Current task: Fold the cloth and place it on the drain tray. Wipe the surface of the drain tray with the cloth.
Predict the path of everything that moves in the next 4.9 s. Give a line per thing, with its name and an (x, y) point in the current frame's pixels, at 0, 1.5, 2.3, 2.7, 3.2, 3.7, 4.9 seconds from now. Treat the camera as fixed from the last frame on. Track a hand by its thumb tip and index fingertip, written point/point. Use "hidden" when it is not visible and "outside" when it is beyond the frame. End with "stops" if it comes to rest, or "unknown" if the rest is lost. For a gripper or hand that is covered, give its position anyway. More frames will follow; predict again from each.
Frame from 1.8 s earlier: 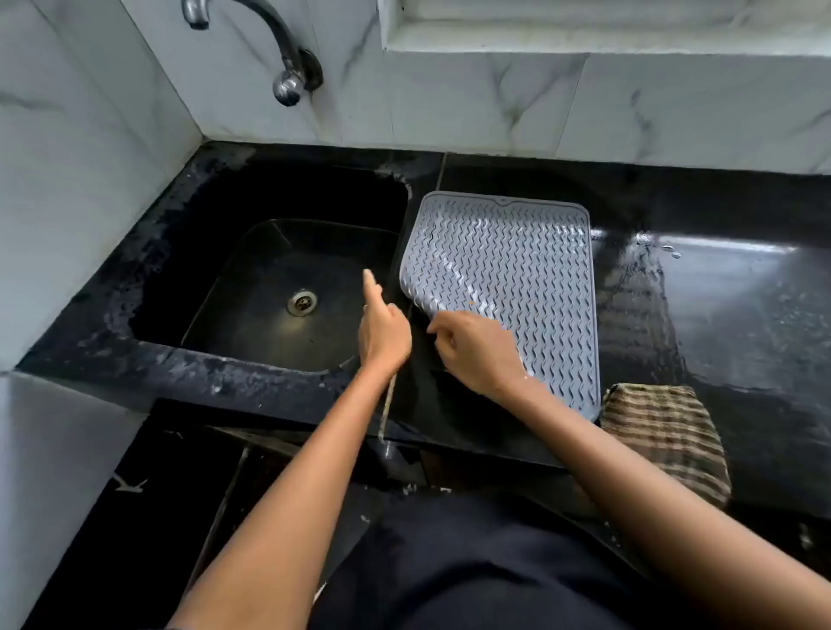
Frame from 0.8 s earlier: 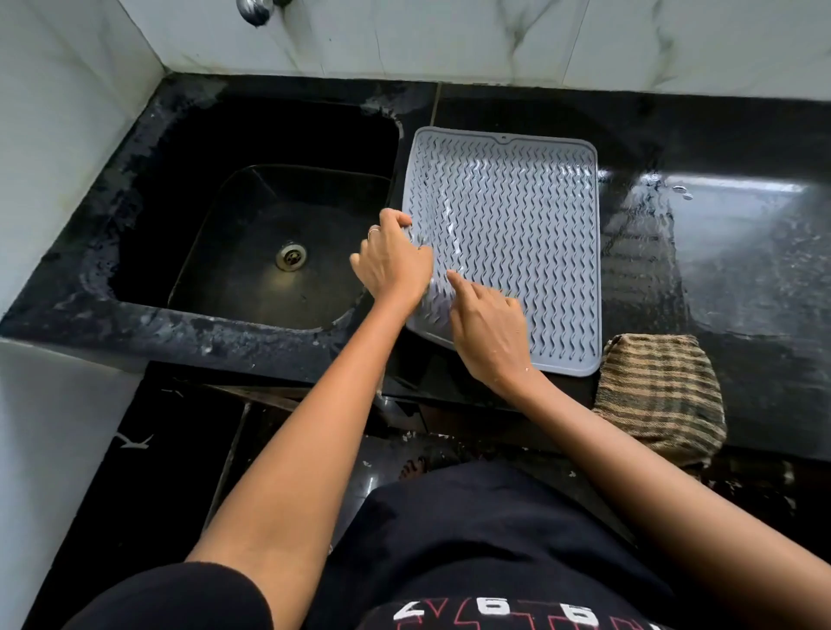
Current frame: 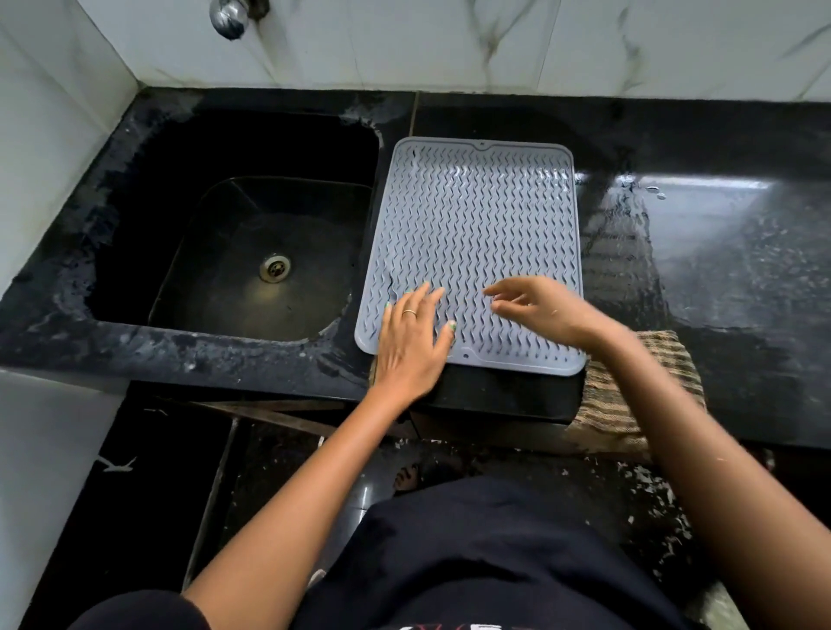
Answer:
brown checked cloth: (639, 383) (498, 310) (490, 282) (517, 238) (556, 198) (550, 171) (556, 229)
left hand: (450, 321)/(439, 289) (472, 356)/(484, 344) (495, 313)/(481, 268) (503, 243)/(491, 255) (508, 193)/(502, 185) (497, 206)/(496, 173) (486, 193)/(487, 165)
right hand: (489, 305)/(482, 296) (563, 342)/(543, 337) (535, 291)/(497, 267) (533, 247)/(520, 249) (551, 191)/(551, 183) (535, 188)/(531, 147) (557, 227)/(538, 219)

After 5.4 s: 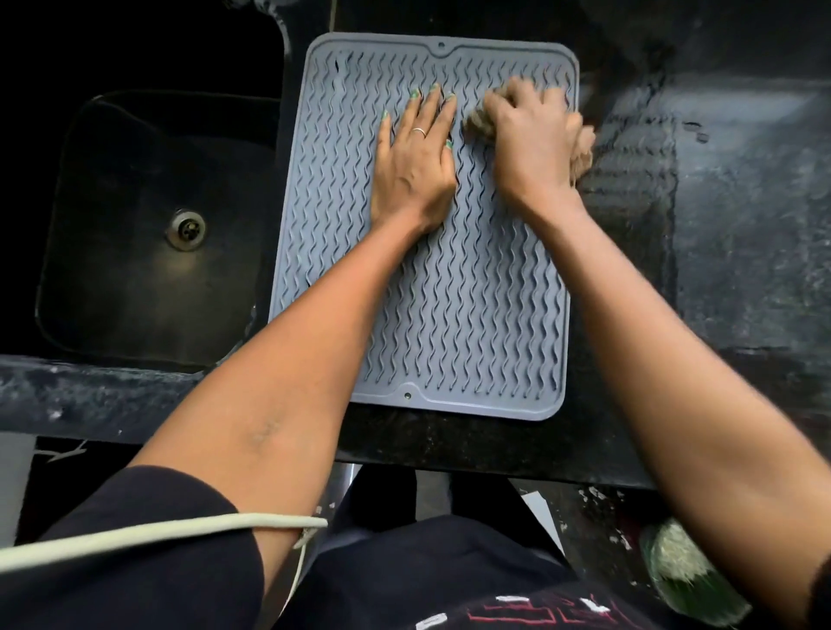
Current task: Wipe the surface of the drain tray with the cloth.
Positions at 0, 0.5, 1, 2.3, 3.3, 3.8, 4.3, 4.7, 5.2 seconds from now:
brown checked cloth: (530, 130) (526, 241) (533, 199) (541, 332) (520, 355) (515, 110) (497, 73) (489, 187) (512, 92)
left hand: (444, 143)/(447, 90) (444, 141)/(445, 89) (443, 145)/(445, 92) (461, 195)/(459, 162) (457, 232)/(449, 188) (424, 81)/(419, 41) (416, 84)/(418, 40) (418, 84)/(419, 37) (443, 98)/(460, 58)
right hand: (504, 120)/(497, 96) (528, 231)/(493, 212) (524, 197)/(510, 170) (531, 320)/(515, 298) (530, 370)/(516, 339) (530, 119)/(513, 88) (480, 58)/(472, 35) (480, 174)/(459, 158) (502, 89)/(487, 63)

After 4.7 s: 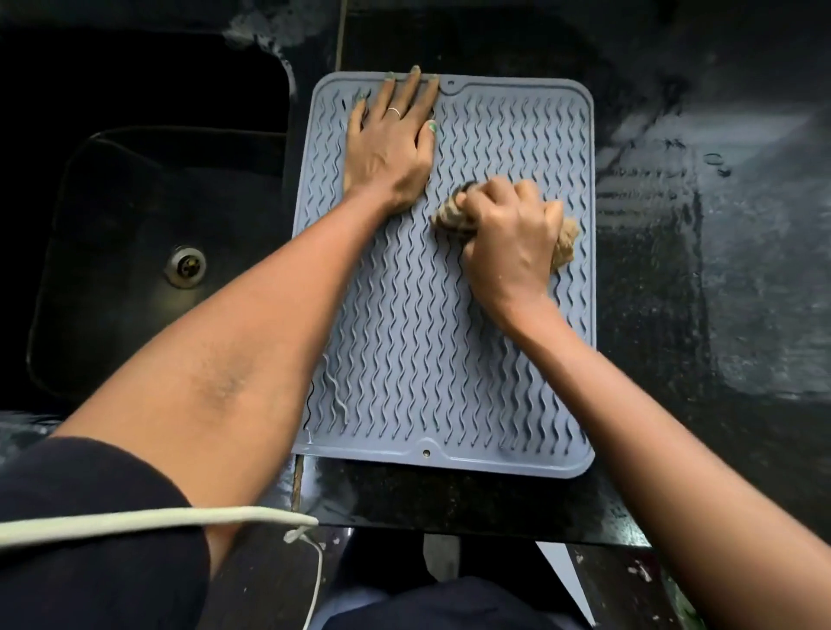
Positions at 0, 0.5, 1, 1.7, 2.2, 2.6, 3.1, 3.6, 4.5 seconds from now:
brown checked cloth: (506, 226) (525, 128) (548, 157) (536, 297) (528, 306) (521, 396) (509, 420) (525, 391) (476, 116)
left hand: (428, 121)/(428, 75) (454, 135)/(470, 95) (457, 134)/(475, 88) (459, 143)/(471, 103) (452, 204)/(460, 153) (452, 231)/(456, 177) (442, 270)/(446, 215) (433, 246)/(441, 205) (404, 143)/(403, 93)
right hand: (496, 213)/(474, 197) (515, 126)/(499, 99) (552, 149)/(524, 128) (519, 280)/(501, 278) (512, 298)/(491, 270) (483, 364)/(487, 355) (495, 418)/(483, 388) (509, 376)/(510, 344) (449, 122)/(467, 84)

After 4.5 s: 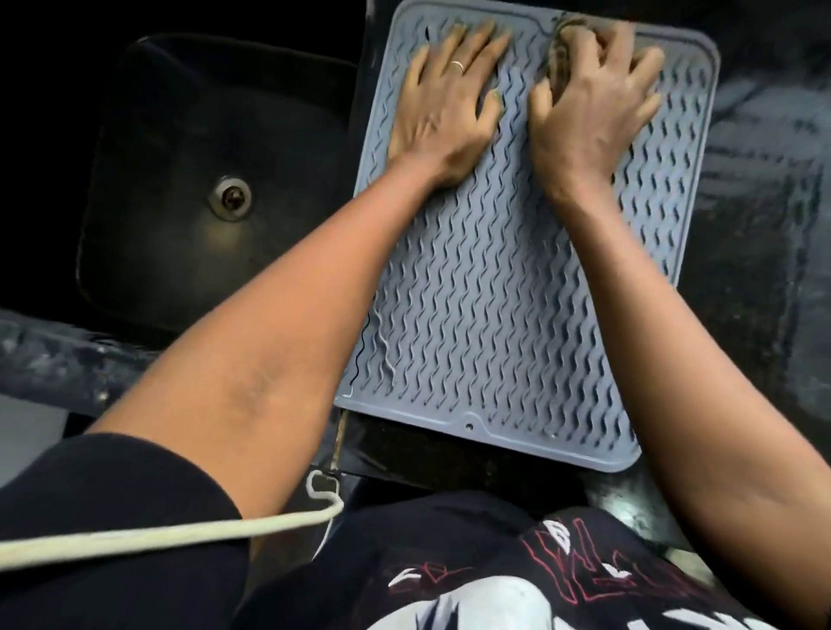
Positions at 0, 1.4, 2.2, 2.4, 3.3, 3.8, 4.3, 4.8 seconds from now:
brown checked cloth: (582, 68) (538, 271) (536, 275) (549, 167) (532, 292) (505, 441) (548, 285) (526, 56)
left hand: (492, 91)/(499, 28) (493, 86)/(492, 55) (465, 169)/(467, 110) (466, 191)/(459, 130) (438, 258)/(438, 195) (443, 259)/(441, 199) (451, 139)/(439, 77) (452, 83)/(446, 25)
right hand: (550, 72)/(579, 26) (509, 220)/(506, 213) (507, 228)/(505, 218) (550, 130)/(548, 118) (514, 266)/(517, 239) (455, 408)/(453, 393) (520, 250)/(503, 251) (508, 31)/outside

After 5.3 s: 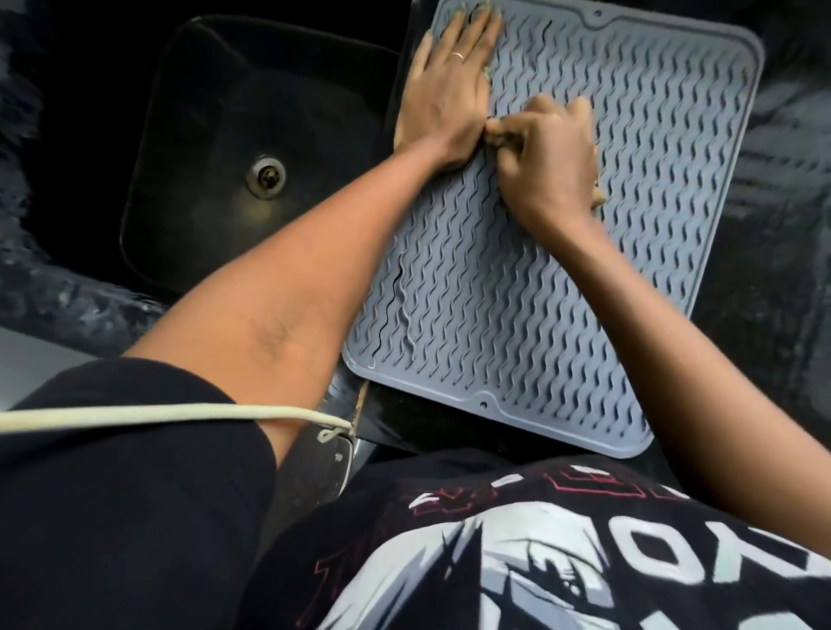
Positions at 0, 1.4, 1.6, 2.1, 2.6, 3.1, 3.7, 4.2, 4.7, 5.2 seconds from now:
brown checked cloth: (543, 156) (503, 222) (491, 248) (497, 237) (507, 213) (466, 334) (461, 424) (540, 121) (509, 98) (525, 25)
left hand: (480, 68)/(491, 6) (485, 50)/(473, 64) (480, 54)/(465, 66) (466, 100)/(460, 100) (449, 141)/(450, 151) (433, 176)/(450, 167) (440, 177)/(451, 141) (455, 13)/(458, 6) outside outside
right hand: (508, 129)/(489, 123) (473, 207)/(467, 214) (478, 210)/(463, 215) (461, 209)/(458, 218) (470, 194)/(463, 187) (451, 301)/(436, 294) (426, 389)/(406, 396) (536, 64)/(515, 34) (463, 76)/(459, 72) outside

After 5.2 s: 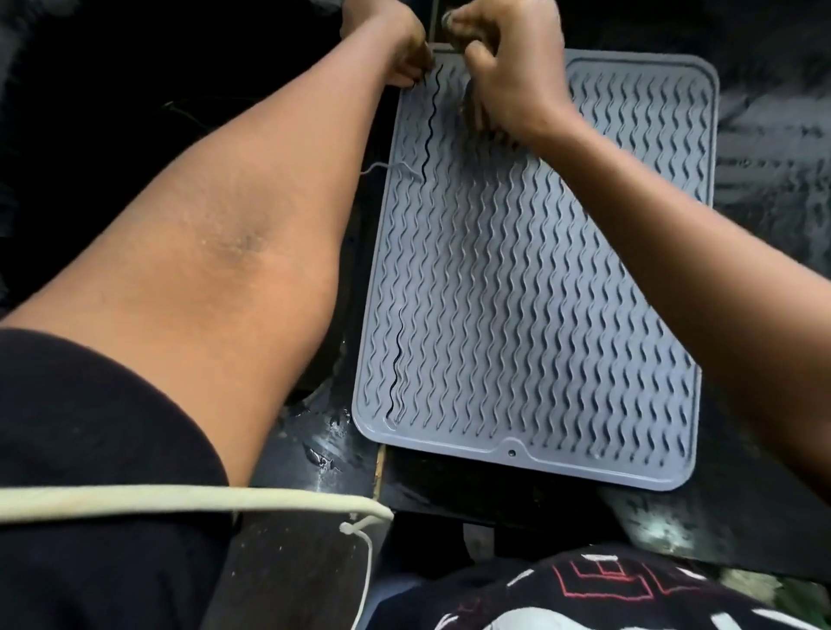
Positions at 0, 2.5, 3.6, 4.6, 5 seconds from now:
brown checked cloth: (491, 75) hidden (445, 328) (435, 438) (483, 371)

